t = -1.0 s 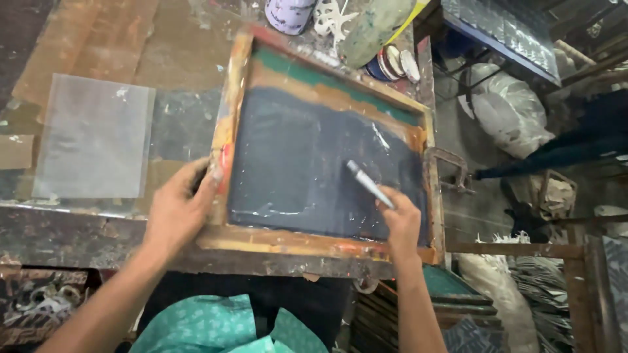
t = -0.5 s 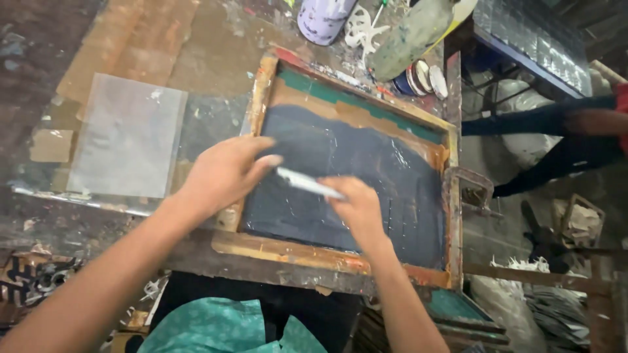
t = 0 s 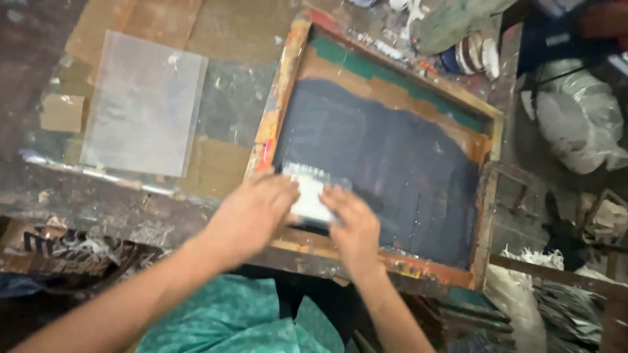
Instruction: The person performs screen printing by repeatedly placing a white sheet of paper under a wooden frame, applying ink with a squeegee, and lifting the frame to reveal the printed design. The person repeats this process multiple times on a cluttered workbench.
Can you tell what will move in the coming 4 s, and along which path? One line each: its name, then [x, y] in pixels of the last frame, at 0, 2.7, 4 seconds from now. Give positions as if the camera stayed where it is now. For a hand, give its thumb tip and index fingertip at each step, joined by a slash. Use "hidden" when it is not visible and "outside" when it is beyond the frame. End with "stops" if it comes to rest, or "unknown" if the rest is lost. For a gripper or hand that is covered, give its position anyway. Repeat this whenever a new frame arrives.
wooden screen printing frame: [378, 157] [533, 166] [358, 198]
white squeegee: [312, 194] [605, 255] [318, 150]
translucent white sheet: [144, 104] [318, 154] hidden
left hand: [296, 219]/[295, 190] [340, 249]/[340, 196] [304, 164]/[304, 146]
right hand: [334, 224]/[324, 195] [484, 338]/[494, 332] [331, 169]/[327, 150]

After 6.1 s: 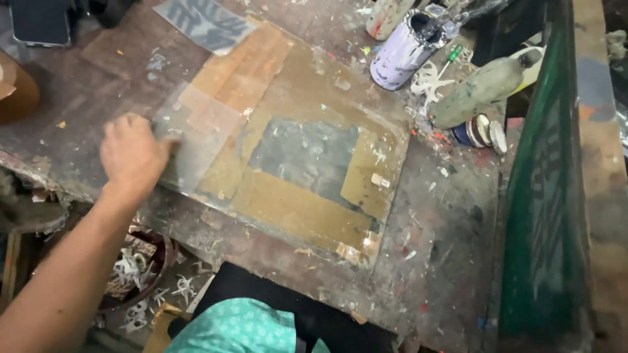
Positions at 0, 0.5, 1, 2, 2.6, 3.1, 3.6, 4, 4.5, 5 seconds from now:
white squeegee: hidden hidden hidden [399, 192] [349, 173] [347, 243] [441, 290] [451, 270] [382, 221] [369, 270]
translucent white sheet: [191, 135] [362, 178] [362, 202] hidden hidden hidden hidden hidden hidden hidden
left hand: [185, 144]/[147, 126] [334, 184]/[329, 163] [360, 306]/[366, 254] [289, 175]/[291, 165] [293, 180]/[293, 166] [294, 182]/[293, 170] [292, 187]/[294, 175] [290, 184]/[291, 172] [291, 183]/[290, 171] [291, 201]/[280, 178]

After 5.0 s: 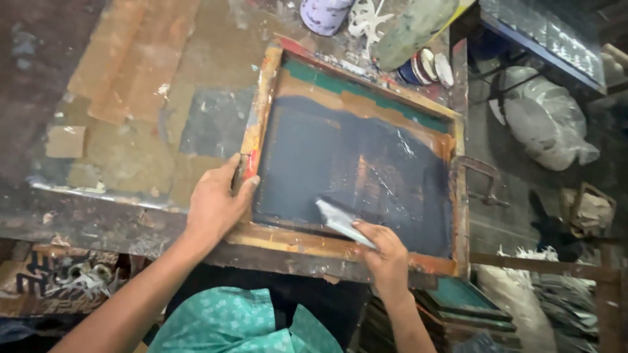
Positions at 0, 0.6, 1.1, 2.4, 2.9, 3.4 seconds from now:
wooden screen printing frame: [353, 165] [353, 165] [353, 165] hidden hidden [499, 133]
white squeegee: [345, 224] [309, 139] [294, 240] hidden hidden hidden
translucent white sheet: hidden hidden hidden hidden [280, 152] [160, 35]
left hand: [251, 175]/[234, 152] [294, 155]/[293, 136] [271, 264]/[271, 232] [428, 215]/[420, 190] [245, 179]/[239, 176] [185, 114]/[164, 103]
right hand: [361, 241]/[358, 222] [325, 160]/[319, 140] [323, 265]/[308, 237] unknown

